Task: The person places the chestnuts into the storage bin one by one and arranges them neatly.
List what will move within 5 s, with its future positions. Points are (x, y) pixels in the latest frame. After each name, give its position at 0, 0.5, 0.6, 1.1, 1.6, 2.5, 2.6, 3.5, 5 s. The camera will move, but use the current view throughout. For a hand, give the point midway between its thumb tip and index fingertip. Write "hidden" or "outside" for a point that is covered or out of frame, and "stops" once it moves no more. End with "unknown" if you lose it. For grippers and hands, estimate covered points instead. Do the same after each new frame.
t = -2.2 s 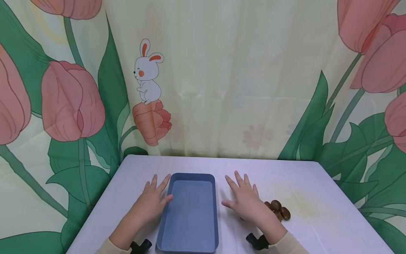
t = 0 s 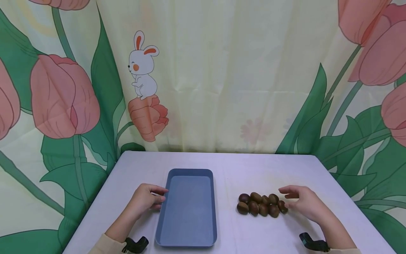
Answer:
brown chestnut: (282, 207) (282, 206) (282, 206) (283, 207) (284, 208) (273, 196) (269, 195) (242, 184) (195, 176)
right hand: (284, 198) (284, 206) (284, 206) (285, 207) (286, 207) (275, 196) (271, 195) (244, 184) (197, 176)

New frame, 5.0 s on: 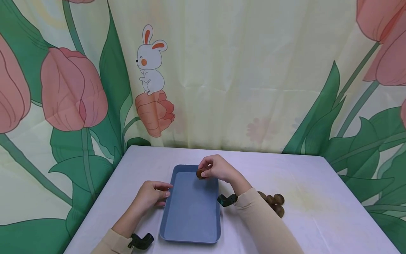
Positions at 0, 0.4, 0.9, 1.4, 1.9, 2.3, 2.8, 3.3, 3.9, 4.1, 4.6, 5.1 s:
brown chestnut: (200, 174) (191, 172) (187, 176) stops
right hand: (202, 174) (192, 173) (188, 177) (188, 177) (188, 177) (190, 176) (196, 173) (202, 172) (215, 173) (219, 174) (231, 176) (245, 180)

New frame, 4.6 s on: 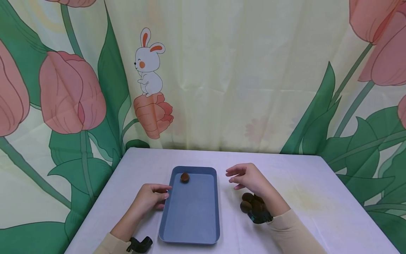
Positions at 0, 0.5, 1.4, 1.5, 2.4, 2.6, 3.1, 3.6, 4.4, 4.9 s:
brown chestnut: (277, 199) (277, 199) (277, 199) (277, 199) (277, 199) (277, 199) (277, 197) (276, 196) (255, 180) (230, 175)
right hand: (230, 176) (243, 180) (271, 185) (274, 186) (279, 195) (279, 197) (278, 196) (278, 194) (255, 181) (231, 175)

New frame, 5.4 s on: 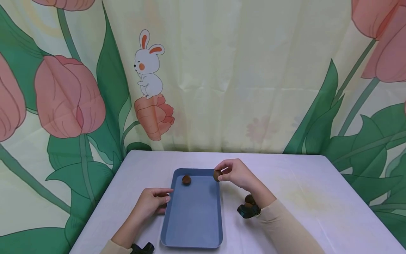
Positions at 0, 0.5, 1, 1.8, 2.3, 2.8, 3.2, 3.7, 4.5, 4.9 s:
brown chestnut: (217, 175) (209, 175) (203, 175) (200, 179) (198, 181) stops
right hand: (218, 176) (209, 174) (204, 176) (200, 181) (199, 182) (197, 182) (196, 182) (199, 179) (212, 175) (226, 173)

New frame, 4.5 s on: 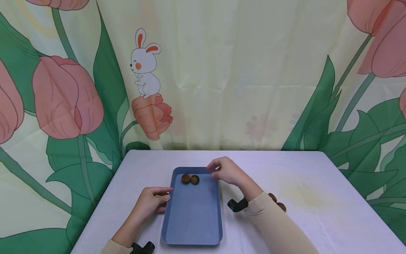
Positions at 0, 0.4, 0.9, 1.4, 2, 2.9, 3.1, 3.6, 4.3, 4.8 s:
right hand: (211, 174) (224, 171) (242, 177) (261, 184) (275, 193) (285, 206) (284, 206) (283, 209) (284, 209) (280, 202)

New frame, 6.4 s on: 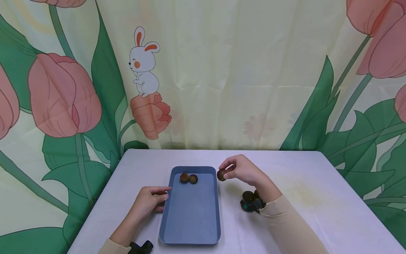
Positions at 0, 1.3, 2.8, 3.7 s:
brown chestnut: (222, 174) (202, 177) stops
right hand: (224, 174) (204, 177) (206, 174) (218, 174)

